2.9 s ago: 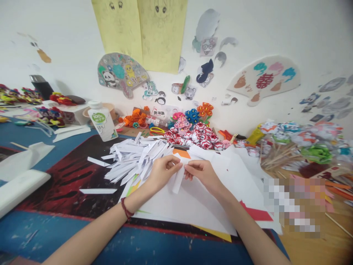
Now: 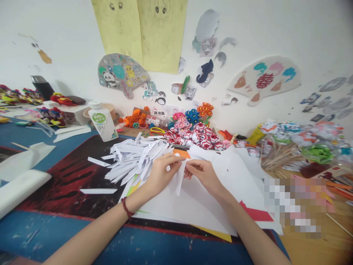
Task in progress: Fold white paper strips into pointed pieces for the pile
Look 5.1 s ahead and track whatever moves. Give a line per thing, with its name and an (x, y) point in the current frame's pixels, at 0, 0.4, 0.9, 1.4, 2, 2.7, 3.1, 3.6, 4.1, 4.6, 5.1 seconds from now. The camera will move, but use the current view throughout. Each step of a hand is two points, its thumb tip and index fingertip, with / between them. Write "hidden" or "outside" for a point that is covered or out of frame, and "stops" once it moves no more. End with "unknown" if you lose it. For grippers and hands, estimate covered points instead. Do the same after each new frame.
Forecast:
white paper strip: (180, 177) (180, 177) (180, 177) (180, 178) (178, 180) (181, 185) (186, 175) (193, 165) (194, 161) (187, 169) (184, 171)
left hand: (180, 164)/(188, 159) (180, 164)/(188, 160) (180, 164)/(188, 160) (180, 161)/(183, 161) (182, 163)/(181, 167) (184, 165)/(182, 172) (186, 168)/(184, 173) (186, 168)/(183, 176) (186, 166)/(183, 175) (182, 162)/(182, 165) (175, 160)/(175, 164)
right hand: (186, 165)/(183, 170) (186, 165)/(184, 170) (186, 165)/(183, 169) (186, 165)/(184, 170) (185, 167)/(184, 173) (186, 166)/(185, 173) (194, 158)/(194, 165) (202, 153)/(201, 157) (201, 156)/(191, 152) (187, 166)/(182, 164) (185, 169)/(184, 175)

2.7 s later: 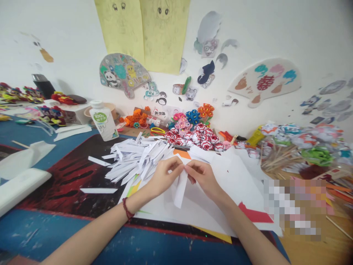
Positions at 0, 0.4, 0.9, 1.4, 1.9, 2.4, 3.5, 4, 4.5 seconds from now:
white paper strip: (181, 185) (186, 176) (194, 165) (195, 162) (187, 169) (184, 171) (186, 173) (187, 175) (188, 176)
left hand: (185, 166)/(182, 173) (187, 168)/(185, 174) (186, 168)/(184, 176) (187, 166)/(184, 175) (183, 162)/(183, 166) (176, 161)/(176, 165) (181, 160)/(180, 160) (184, 164)/(180, 165) (183, 161)/(181, 167)
right hand: (187, 166)/(186, 173) (194, 159)/(194, 166) (203, 153)/(202, 157) (202, 157)/(192, 153) (188, 166)/(183, 165) (185, 169)/(185, 175) (185, 169)/(186, 176) (185, 169)/(198, 177) (186, 168)/(198, 177)

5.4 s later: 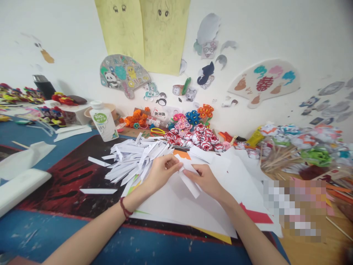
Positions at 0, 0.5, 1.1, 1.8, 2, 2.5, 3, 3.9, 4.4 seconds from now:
white paper strip: (189, 180) (190, 179) (192, 181) (193, 183) (193, 185) (191, 192) (191, 190) (190, 190) (187, 191)
left hand: (182, 163)/(179, 168) (182, 164)/(178, 169) (183, 163)/(181, 169) (185, 168)/(182, 173) (184, 168)/(183, 173) (184, 169)/(183, 175) (186, 169)/(185, 171) stops
right hand: (185, 170)/(193, 180) (185, 170)/(195, 178) (187, 168)/(191, 175) (188, 168)/(190, 173) (186, 171)/(190, 175) (185, 174)/(184, 176) (186, 173)/(185, 175) (186, 172)/(184, 174) (184, 174)/(184, 177)

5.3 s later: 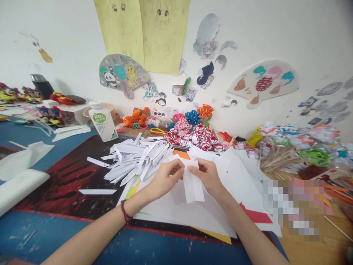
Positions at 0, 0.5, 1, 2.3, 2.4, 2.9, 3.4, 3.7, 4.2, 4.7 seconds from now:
white paper strip: (192, 182) (196, 190) (188, 166) (189, 155) (189, 154) (186, 155) stops
left hand: (184, 170)/(184, 175) (184, 168)/(184, 171) (176, 156)/(174, 160) (182, 171)/(184, 160) (181, 172)/(187, 166) (183, 170)/(184, 172) (181, 167)/(180, 168) (181, 168)/(181, 169) (182, 165)/(179, 157) (183, 166)/(183, 168)
right hand: (189, 167)/(191, 171) (188, 172)/(191, 176) (195, 158)/(189, 152) (190, 162)/(193, 172) (191, 162)/(194, 172) (188, 166)/(191, 174) (186, 170)/(187, 175) stops

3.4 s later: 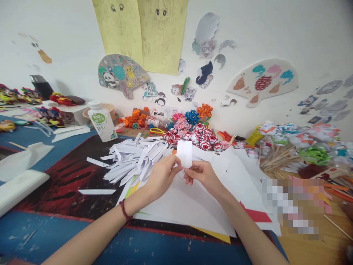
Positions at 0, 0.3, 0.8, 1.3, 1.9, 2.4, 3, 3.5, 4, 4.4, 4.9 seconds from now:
left hand: (180, 167)/(179, 168) (180, 167)/(180, 169) (181, 165)/(178, 156) (181, 166)/(182, 167) (181, 167)/(182, 169) (179, 168)/(181, 170) (180, 169)/(181, 171) (180, 171)/(181, 173) (184, 168)/(182, 160) (184, 166)/(181, 175) (183, 165)/(181, 176)

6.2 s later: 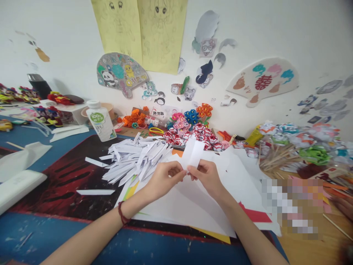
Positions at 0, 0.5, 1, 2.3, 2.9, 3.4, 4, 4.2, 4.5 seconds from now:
white paper strip: (192, 155) (193, 155) (197, 157) (187, 163) (186, 174) (186, 178) stops
left hand: (187, 172)/(184, 178) (188, 174)/(184, 178) (187, 172)/(186, 179) (178, 160)/(178, 162) (177, 164)/(176, 171) (178, 165)/(176, 165) (177, 167)/(177, 170) (178, 168)/(179, 171) (178, 169)/(178, 173)
right hand: (188, 166)/(189, 173) (188, 166)/(190, 172) (189, 165)/(191, 172) (184, 173)/(184, 177) (181, 173)/(184, 178) (182, 171)/(186, 179) (183, 169)/(186, 176) (184, 169)/(188, 177) (183, 168)/(190, 177)

